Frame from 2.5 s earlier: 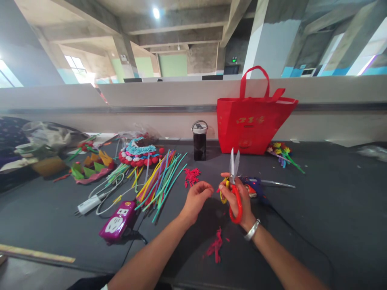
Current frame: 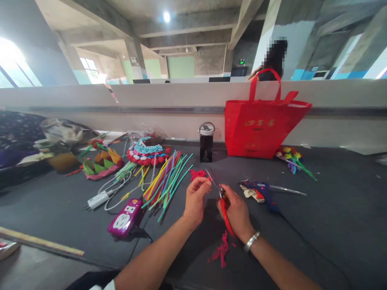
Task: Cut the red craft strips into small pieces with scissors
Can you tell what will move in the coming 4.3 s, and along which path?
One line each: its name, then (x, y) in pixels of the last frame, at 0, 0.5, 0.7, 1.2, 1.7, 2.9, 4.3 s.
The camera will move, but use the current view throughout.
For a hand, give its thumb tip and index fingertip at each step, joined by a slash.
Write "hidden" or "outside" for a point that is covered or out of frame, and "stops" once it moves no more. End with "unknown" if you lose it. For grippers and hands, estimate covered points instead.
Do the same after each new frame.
red and yellow handled scissors: (222, 200) (221, 202) (221, 201) (220, 199) (220, 199) (231, 189) (226, 193)
left hand: (211, 183)/(210, 185) (211, 184)/(210, 185) (211, 184)/(211, 186) (210, 181)/(210, 186) (211, 183)/(210, 187) (199, 186)/(200, 187) (212, 224)/(209, 222)
right hand: (222, 199)/(219, 186) (221, 200)/(217, 188) (221, 200)/(216, 191) (222, 200)/(218, 186) (222, 200)/(217, 188) (228, 190)/(224, 181) (220, 198)/(218, 185)

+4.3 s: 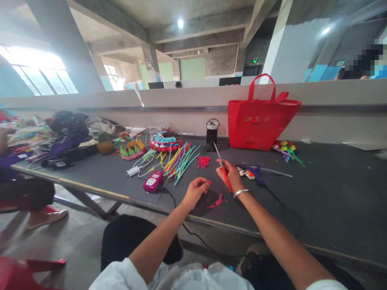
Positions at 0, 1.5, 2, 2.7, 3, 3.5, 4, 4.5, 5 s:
red and yellow handled scissors: (223, 168) (229, 183) (227, 183) (217, 189) (218, 188) (218, 189) (218, 190) (217, 188) (224, 161)
small red craft strip: (209, 183) (205, 184) (216, 186) (208, 177) (210, 177) (211, 177) (210, 178) (209, 173) (210, 157)
left hand: (210, 184)/(209, 184) (207, 184)/(206, 185) (217, 189)/(216, 190) (210, 177)/(210, 178) (211, 178)/(211, 178) (211, 177)/(211, 177) (212, 177)/(210, 179) (211, 173)/(210, 175) (211, 160)/(211, 162)
right hand: (217, 170)/(217, 162) (222, 182)/(221, 174) (219, 183)/(221, 175) (217, 188)/(214, 178) (217, 189)/(215, 178) (219, 188)/(215, 180) (218, 189)/(215, 179) (218, 187)/(214, 178) (216, 160)/(217, 156)

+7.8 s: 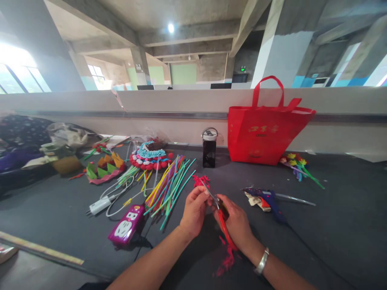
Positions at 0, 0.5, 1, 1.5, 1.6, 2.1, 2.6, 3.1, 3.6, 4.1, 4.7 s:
red and yellow handled scissors: (220, 210) (220, 211) (220, 211) (221, 212) (221, 212) (225, 208) (234, 202) (234, 200) (235, 200) (236, 201) (221, 211)
small red craft strip: (207, 189) (207, 190) (207, 190) (207, 191) (207, 191) (208, 191) (220, 205) (220, 205) (221, 205) (221, 205) (209, 193)
left hand: (209, 192)/(208, 194) (210, 193)/(209, 195) (209, 193)/(208, 194) (210, 193)/(208, 195) (210, 193)/(209, 196) (210, 194)/(208, 197) (222, 208)/(220, 211) (220, 207)/(218, 208) (221, 207)/(220, 211) (219, 209)/(219, 211) (211, 196)/(209, 197)
right hand: (217, 209)/(215, 198) (218, 210)/(214, 199) (217, 209)/(215, 198) (216, 209)/(214, 199) (217, 209)/(214, 199) (219, 207)/(218, 196) (225, 201)/(224, 191) (224, 200)/(224, 190) (224, 200)/(226, 190) (226, 198)/(227, 190) (217, 209)/(215, 196)

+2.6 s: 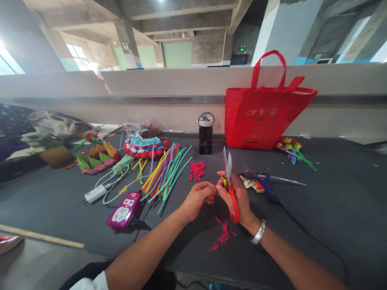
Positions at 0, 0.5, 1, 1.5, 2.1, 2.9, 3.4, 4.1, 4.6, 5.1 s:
red and yellow handled scissors: (229, 185) (229, 183) (230, 183) (231, 185) (216, 195) (216, 195) (216, 195) (221, 189) (229, 185) (230, 184)
small red craft strip: (215, 188) (215, 189) (216, 189) (216, 189) (204, 178) (203, 178) (202, 178) (206, 178) (216, 188) (217, 189)
left hand: (217, 191)/(215, 194) (215, 191)/(213, 192) (216, 191)/(215, 194) (214, 192)/(214, 194) (206, 181)/(205, 182) (206, 180)/(204, 182) (206, 180)/(203, 182) (208, 182)/(207, 182) (215, 192)/(216, 193) (219, 191)/(216, 193)
right hand: (220, 185)/(219, 176) (219, 184)/(219, 174) (219, 184)/(221, 174) (221, 182)/(222, 175) (213, 193)/(210, 181) (215, 194)/(210, 183) (214, 193)/(209, 183) (215, 189)/(213, 181) (220, 186)/(219, 176) (220, 185)/(219, 176)

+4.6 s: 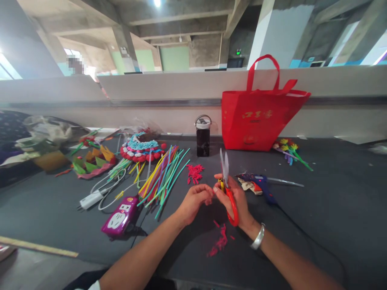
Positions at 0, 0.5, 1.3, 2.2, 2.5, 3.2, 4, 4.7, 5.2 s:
red and yellow handled scissors: (227, 188) (227, 187) (215, 198) (214, 198) (214, 198) (214, 197) (214, 197) (225, 189) (226, 189)
small red craft strip: (213, 192) (215, 193) (200, 181) (200, 181) (201, 181) (202, 183) (203, 183) (208, 185) (212, 190)
left hand: (213, 195)/(213, 197) (217, 195)/(214, 196) (202, 182)/(201, 184) (203, 182)/(202, 185) (203, 182)/(202, 184) (205, 184)/(204, 185) (206, 185)/(204, 186) (209, 189)/(208, 191) (210, 194)/(210, 196)
right hand: (217, 189)/(217, 179) (218, 188)/(217, 179) (215, 199)/(209, 185) (215, 199)/(209, 186) (215, 198)/(209, 187) (216, 198)/(209, 185) (216, 199)/(209, 186) (218, 189)/(216, 179) (216, 191)/(215, 180)

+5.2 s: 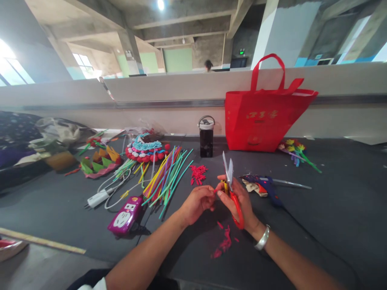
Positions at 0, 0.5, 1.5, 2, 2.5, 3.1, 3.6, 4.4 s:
red and yellow handled scissors: (230, 189) (230, 188) (233, 187) (219, 197) (218, 196) (228, 193) (231, 190) (217, 195)
small red craft strip: (216, 191) (216, 193) (211, 184) (204, 181) (201, 182) (215, 191) (216, 192) (201, 180)
left hand: (214, 195)/(214, 196) (214, 190)/(213, 190) (213, 187)/(211, 188) (206, 183)/(204, 184) (207, 183)/(205, 183) (216, 193)/(214, 194) (216, 195)/(216, 196) (204, 181)/(203, 183)

